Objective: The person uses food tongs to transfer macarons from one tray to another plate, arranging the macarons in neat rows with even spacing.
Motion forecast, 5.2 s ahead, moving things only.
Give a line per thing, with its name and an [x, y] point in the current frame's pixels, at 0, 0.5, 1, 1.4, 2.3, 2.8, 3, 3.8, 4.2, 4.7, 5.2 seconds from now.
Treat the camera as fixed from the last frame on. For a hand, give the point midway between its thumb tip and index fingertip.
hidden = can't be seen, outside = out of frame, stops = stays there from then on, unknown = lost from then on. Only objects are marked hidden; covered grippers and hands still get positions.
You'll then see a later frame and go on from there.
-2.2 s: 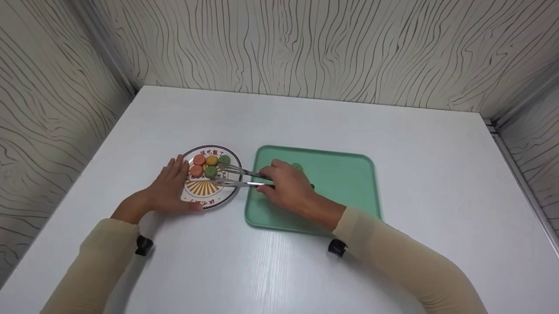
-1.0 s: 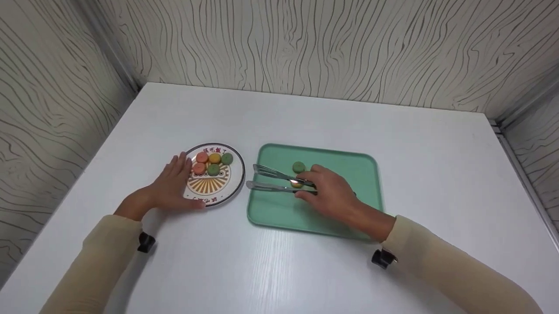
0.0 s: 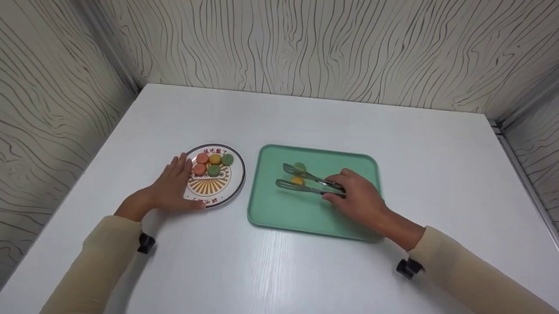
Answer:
metal food tongs: [322, 185] [329, 188] [330, 189] [330, 189] [329, 190] [329, 191] [329, 190] [321, 187] [312, 184] [303, 181] [291, 179]
yellow macaron: [298, 181] [298, 181] [298, 181] [298, 181] [298, 181] [297, 180] [297, 180] [288, 178] [279, 176] [269, 173] [257, 172]
right hand: [330, 198] [337, 200] [338, 201] [339, 202] [336, 203] [336, 204] [336, 204] [329, 201] [319, 198] [309, 195] [297, 193]

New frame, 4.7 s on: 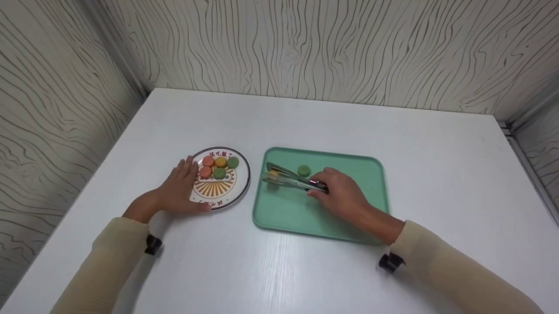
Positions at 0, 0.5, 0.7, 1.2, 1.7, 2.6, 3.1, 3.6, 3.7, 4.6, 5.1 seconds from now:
metal food tongs: [307, 183] [296, 182] [290, 182] [279, 180] [271, 178] [261, 179] [260, 179] [259, 180] [260, 180] [263, 178] [269, 178]
yellow macaron: [273, 175] [262, 174] [256, 174] [247, 172] [240, 170] [231, 173] stops
right hand: [314, 197] [302, 196] [297, 196] [286, 193] [279, 190] [269, 191] [268, 192] [268, 191] [268, 191] [271, 191] [276, 189]

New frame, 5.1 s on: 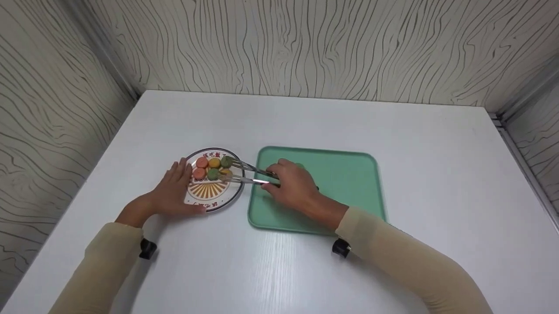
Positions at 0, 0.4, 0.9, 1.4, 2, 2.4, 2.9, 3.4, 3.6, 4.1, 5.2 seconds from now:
metal food tongs: [264, 177] [279, 174] [304, 169] [325, 172] stops
right hand: [271, 188] [284, 186] [311, 180] [331, 184] [337, 189] stops

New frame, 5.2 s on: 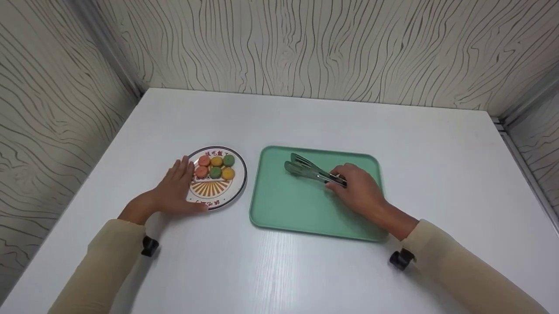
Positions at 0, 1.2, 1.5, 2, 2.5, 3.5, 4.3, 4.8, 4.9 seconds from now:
metal food tongs: [328, 177] [305, 176] [298, 178] [286, 181] [271, 185] [256, 189] stops
green macaron: [296, 167] [271, 168] [264, 170] [253, 173] [238, 180] [224, 186] stops
right hand: [334, 190] [311, 190] [305, 192] [294, 195] [279, 198] [262, 202] [262, 200] [266, 199] [268, 199]

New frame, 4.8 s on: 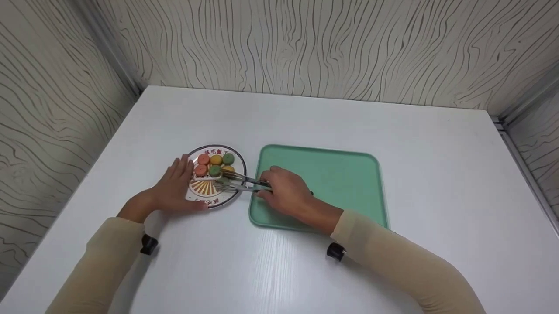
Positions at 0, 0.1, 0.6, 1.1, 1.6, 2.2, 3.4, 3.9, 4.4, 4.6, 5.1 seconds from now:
metal food tongs: [257, 185] [258, 184] [265, 184] [284, 182] [308, 177] [334, 179] [396, 181] [427, 185] [445, 188] [449, 188] [448, 196]
right hand: [266, 197] [268, 197] [276, 198] [294, 195] [317, 190] [340, 190] [403, 192] [432, 196] [450, 201] stops

